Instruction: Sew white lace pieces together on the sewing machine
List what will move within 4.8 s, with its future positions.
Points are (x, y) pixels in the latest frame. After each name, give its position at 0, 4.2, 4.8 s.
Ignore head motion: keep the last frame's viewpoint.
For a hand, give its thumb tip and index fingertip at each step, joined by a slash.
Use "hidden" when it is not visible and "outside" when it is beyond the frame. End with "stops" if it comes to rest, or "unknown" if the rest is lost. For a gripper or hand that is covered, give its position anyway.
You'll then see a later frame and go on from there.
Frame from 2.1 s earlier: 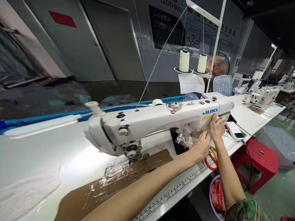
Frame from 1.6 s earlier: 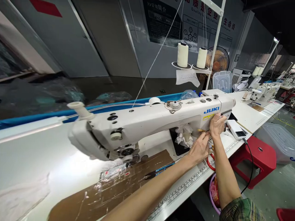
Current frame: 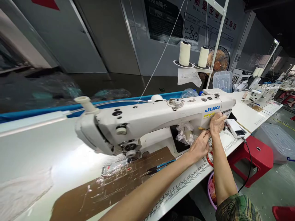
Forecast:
white lace piece: hidden (128, 186) (112, 189)
left hand: (207, 142)/(213, 133) (107, 190)/(113, 182) (99, 201)/(112, 173)
right hand: (220, 112)/(219, 114) (122, 179)/(137, 171) (113, 180)/(131, 167)

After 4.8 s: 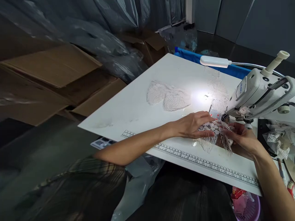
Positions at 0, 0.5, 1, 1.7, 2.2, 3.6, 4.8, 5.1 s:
white lace piece: (216, 133) (209, 135) (209, 133) (209, 134) (209, 133) (209, 138) (212, 133) (213, 133)
left hand: (214, 137)/(218, 122) (211, 130)/(211, 118) (212, 130)/(211, 116) (210, 131)/(211, 117) (208, 131)/(210, 118) (215, 131)/(215, 130) (217, 128)/(221, 122) (217, 127)/(221, 121)
right hand: (222, 129)/(224, 127) (221, 133)/(216, 126) (222, 133)/(216, 127) (222, 135)/(214, 129) (221, 133)/(215, 125) (223, 138)/(212, 133) (224, 136)/(216, 130) (225, 136)/(216, 129)

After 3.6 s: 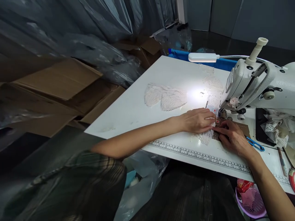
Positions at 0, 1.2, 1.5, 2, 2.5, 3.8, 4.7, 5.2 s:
white lace piece: (207, 133) (210, 128) (211, 128) (212, 128) (212, 126) (214, 119) (214, 115) (215, 113)
left hand: (211, 126)/(213, 125) (214, 122)/(218, 117) (214, 122)/(219, 116) (214, 122)/(216, 122) (214, 123)/(216, 120) (214, 128)/(214, 125) (212, 122)/(215, 125) (214, 126)/(212, 126)
right hand: (221, 132)/(210, 128) (222, 130)/(214, 124) (222, 129)/(213, 124) (222, 129)/(213, 125) (222, 128)/(215, 121) (229, 124)/(223, 121) (221, 134)/(212, 130) (226, 125)/(217, 119)

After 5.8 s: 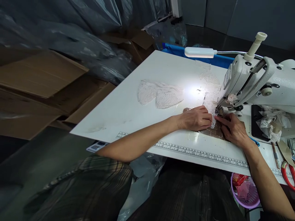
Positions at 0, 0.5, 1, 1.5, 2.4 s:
white lace piece: (211, 110) (211, 107) (210, 103) (210, 101) (210, 97)
left hand: (211, 125)/(207, 126) (206, 127)/(209, 127) (207, 127)/(211, 122) (208, 125)/(211, 119) (210, 125)/(214, 114)
right hand: (222, 124)/(214, 118) (220, 125)/(213, 119) (220, 123)/(213, 116) (221, 124)/(214, 117) (230, 111)/(229, 120)

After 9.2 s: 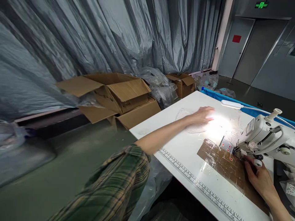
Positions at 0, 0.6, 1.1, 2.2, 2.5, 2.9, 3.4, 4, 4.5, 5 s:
white lace piece: hidden (183, 118) (182, 117) (231, 166) (231, 167) (220, 160) stops
left hand: (213, 120)/(215, 113) (186, 114)/(185, 112) (185, 113)/(182, 113) (222, 149)/(223, 148) (222, 170)/(226, 163) (221, 156)/(223, 145) (218, 150)/(218, 138) (218, 155)/(219, 142) (219, 159)/(220, 138) (219, 151)/(218, 138)

